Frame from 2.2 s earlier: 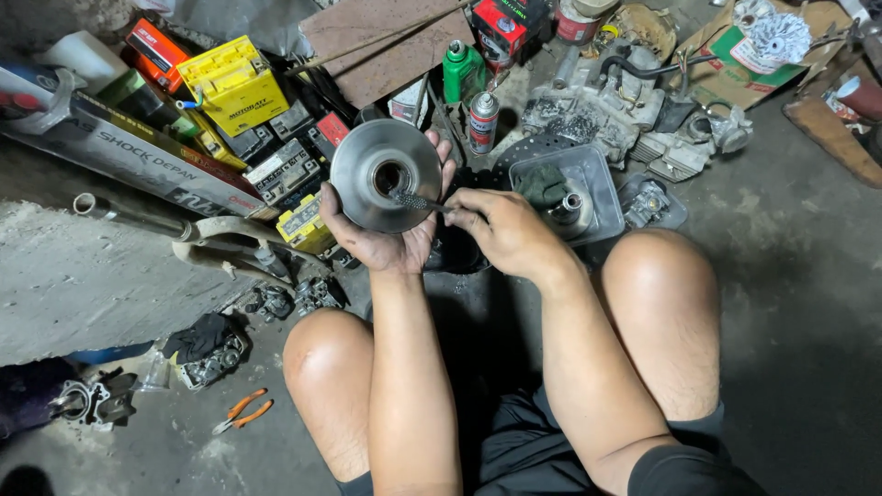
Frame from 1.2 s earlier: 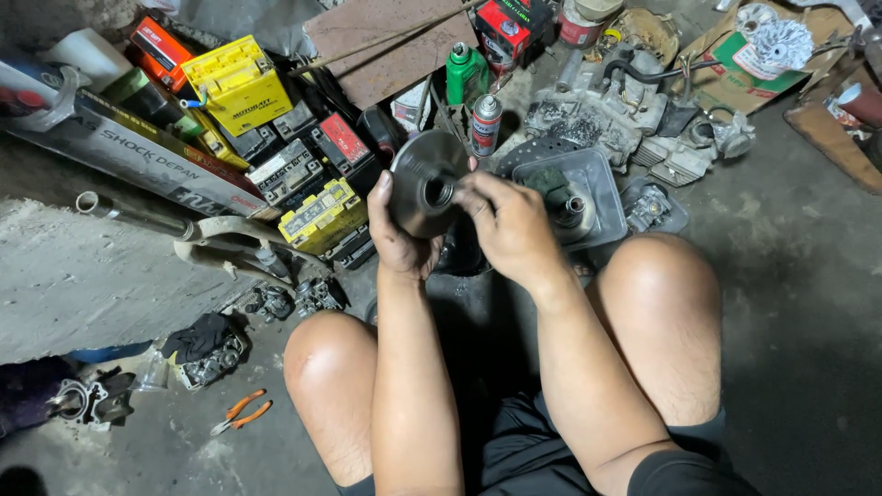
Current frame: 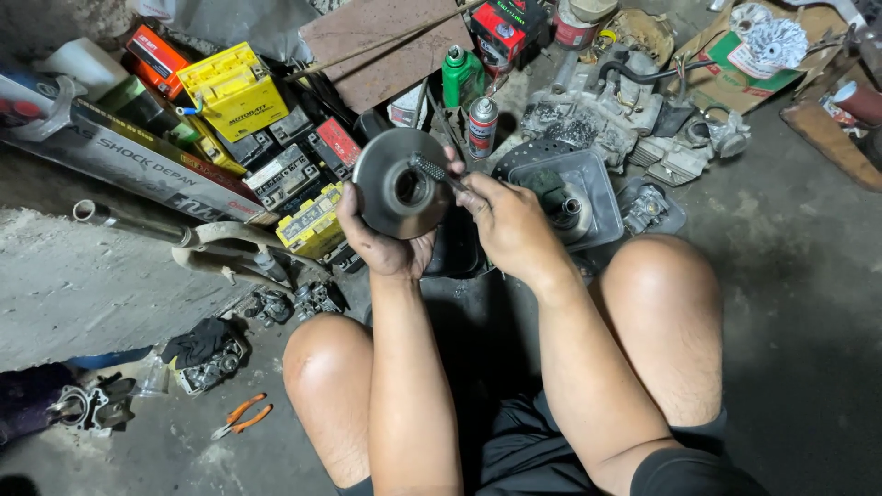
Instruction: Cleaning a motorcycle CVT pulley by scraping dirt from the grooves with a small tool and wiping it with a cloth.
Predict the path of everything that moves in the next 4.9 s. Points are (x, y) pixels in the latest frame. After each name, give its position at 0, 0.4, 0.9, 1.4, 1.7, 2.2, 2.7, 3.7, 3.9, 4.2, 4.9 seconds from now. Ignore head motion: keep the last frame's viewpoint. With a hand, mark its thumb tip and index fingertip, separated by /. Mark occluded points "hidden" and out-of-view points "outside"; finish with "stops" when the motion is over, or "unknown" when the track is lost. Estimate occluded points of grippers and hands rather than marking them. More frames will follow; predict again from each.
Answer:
round metal CVT pulley: (404, 183) (407, 183) (390, 180) (397, 180) (378, 183) (385, 183) (374, 181) (361, 187) (360, 188) (385, 184) (417, 187)
small dark cleaning brush: (446, 179) (444, 179) (447, 192) (453, 174) (444, 194) (414, 231) (476, 175) (468, 227) (469, 184) (443, 172) (454, 183)
left hand: (341, 179)/(412, 136) (344, 180)/(415, 136) (325, 185)/(400, 137) (334, 185)/(395, 137) (312, 196)/(377, 138) (314, 195)/(374, 138) (310, 205)/(362, 137) (290, 215)/(354, 138) (291, 213)/(352, 138) (321, 188)/(374, 136) (363, 177)/(400, 153)
right hand: (464, 192)/(455, 199) (463, 195)/(456, 199) (469, 199)/(461, 206) (462, 185)/(456, 190) (461, 203)/(454, 210) (436, 237)/(424, 231) (482, 186)/(476, 191) (480, 237)/(472, 234) (484, 197)/(474, 191) (464, 198)/(449, 186) (463, 195)/(449, 184)

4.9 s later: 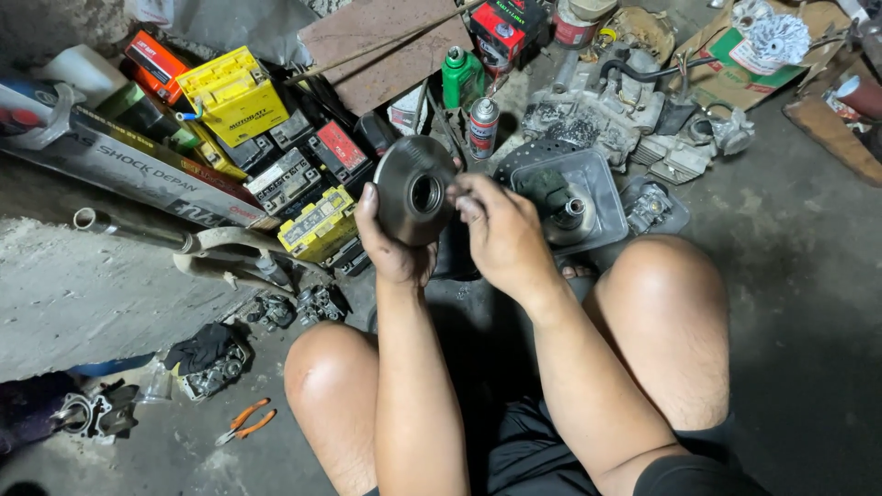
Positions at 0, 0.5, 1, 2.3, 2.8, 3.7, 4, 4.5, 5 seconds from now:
round metal CVT pulley: (416, 192) (408, 186) (407, 188) (375, 187) (361, 187) (415, 193) (425, 191) (418, 189) (387, 187)
small dark cleaning brush: (453, 187) (415, 226) (431, 217) (434, 217) (439, 209) (469, 170) (436, 192) (421, 229) (444, 236)
left hand: (362, 183)/(398, 157) (329, 184)/(411, 150) (343, 176)/(407, 147) (306, 204)/(370, 143) (292, 210)/(359, 142) (355, 189)/(400, 158) (363, 168)/(424, 155) (327, 195)/(423, 147) (316, 197)/(394, 147)
right hand: (462, 199)/(449, 188) (447, 229)/(432, 225) (450, 223)/(443, 221) (462, 231)/(452, 230) (468, 226)/(454, 225) (476, 191)/(460, 188) (455, 209)/(448, 205) (448, 232)/(437, 233) (472, 238)/(463, 240)

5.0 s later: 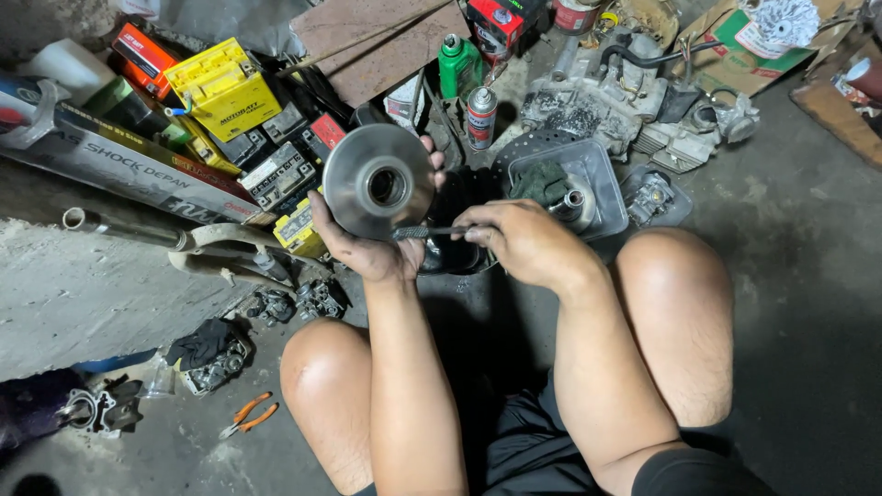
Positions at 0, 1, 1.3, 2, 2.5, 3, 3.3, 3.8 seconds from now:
round metal CVT pulley: (379, 183) (365, 183) (363, 183) (420, 187) (421, 190) (410, 185) (400, 184) (369, 185)
small dark cleaning brush: (438, 231) (436, 210) (442, 201) (423, 202) (440, 182) (419, 236) (418, 237) (451, 213)
left hand: (306, 194)/(385, 141) (293, 200)/(366, 137) (294, 204)/(365, 140) (361, 165)/(416, 151) (362, 171)/(413, 160) (319, 188)/(422, 148) (316, 176)/(407, 140) (295, 200)/(363, 138)
right hand: (467, 233)/(458, 235) (463, 224)/(450, 221) (466, 213)/(452, 211) (450, 218)/(438, 213) (461, 205)/(449, 199) (447, 243)/(440, 248) (451, 243)/(442, 250) (479, 216)/(464, 215)

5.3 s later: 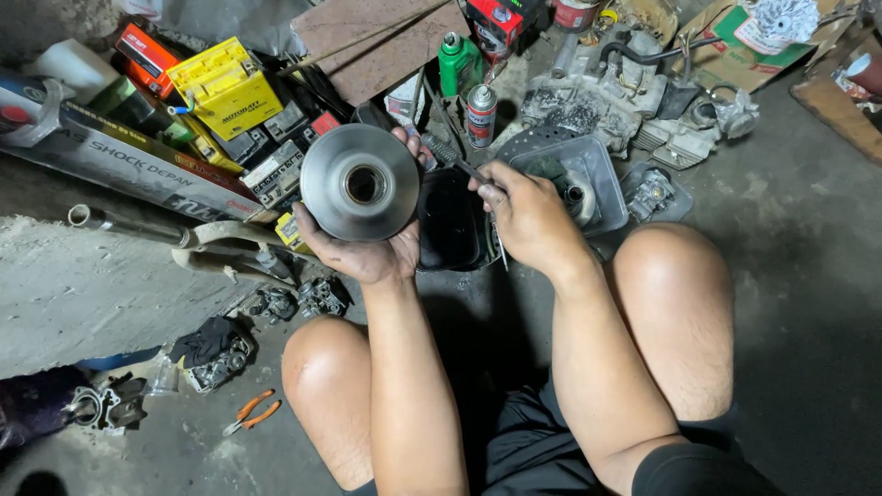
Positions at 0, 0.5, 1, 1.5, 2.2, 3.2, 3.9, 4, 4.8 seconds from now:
round metal CVT pulley: (360, 183) (359, 185) (356, 184) (365, 183) (422, 188) (413, 185) (374, 183) stops
small dark cleaning brush: (469, 169) (468, 238) (459, 221) (440, 178) (461, 156) (431, 227) (446, 201) (448, 187) (450, 185)
left hand: (293, 203)/(364, 137) (289, 205)/(357, 136) (285, 208)/(346, 138) (289, 198)/(355, 137) (363, 170)/(412, 156) (350, 171)/(409, 149) (298, 190)/(378, 140) stops
right hand: (481, 189)/(470, 186) (474, 246)/(466, 236) (467, 224)/(469, 225) (458, 197)/(451, 197) (467, 177)/(466, 182) (452, 226)/(455, 231) (465, 204)/(463, 205) (470, 198)/(468, 194) (471, 197)/(469, 194)

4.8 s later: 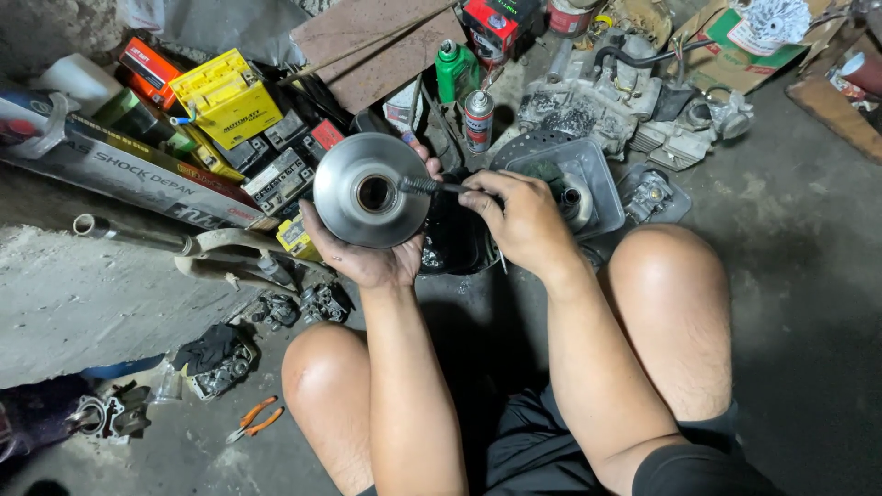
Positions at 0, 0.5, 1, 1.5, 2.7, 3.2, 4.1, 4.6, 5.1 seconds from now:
round metal CVT pulley: (371, 192) (392, 190) (408, 190) (363, 184) (394, 182) (441, 165) (490, 192) (514, 177) (510, 149)
small dark cleaning brush: (445, 187) (455, 170) (453, 170) (453, 238) (440, 260) (440, 260) hidden hidden hidden
left hand: (292, 201)/(368, 143) (312, 193)/(376, 150) (343, 183)/(382, 163) (300, 198)/(345, 154) (320, 185)/(366, 159) (399, 153)/(405, 147) (442, 148)/(453, 174) (456, 155)/(448, 145) (443, 170)/(453, 166)
right hand: (466, 199)/(464, 196) (470, 188)/(472, 184) (462, 189)/(464, 188) (459, 253)/(460, 249) (446, 184)/(440, 188) (481, 172)/(478, 177) (526, 191)/(527, 187) (546, 176)/(545, 175) (553, 158)/(551, 155)

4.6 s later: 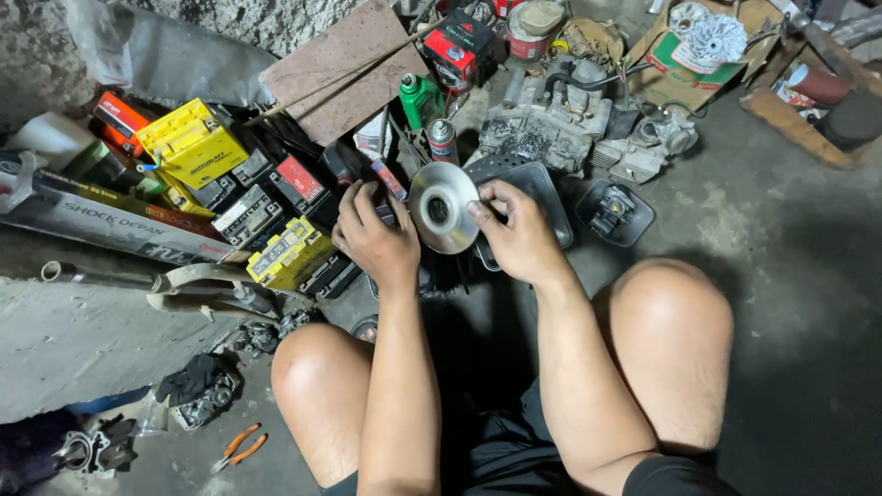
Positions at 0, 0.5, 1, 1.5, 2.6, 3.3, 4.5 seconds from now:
round metal CVT pulley: (444, 208) (439, 182) (377, 222) (353, 256) (368, 234) (381, 227) (349, 240)
left hand: (388, 190)/(376, 183) (383, 204)/(394, 199) (335, 205)/(366, 190) (297, 228)/(335, 195) (303, 218)/(335, 223) (316, 213)/(342, 202) (265, 260)/(332, 217)
right hand: (474, 206)/(474, 205) (479, 189)/(478, 186) (422, 216)/(426, 214) (394, 240)/(394, 244) (417, 219)/(417, 218) (431, 213)/(431, 211) (387, 232)/(380, 216)

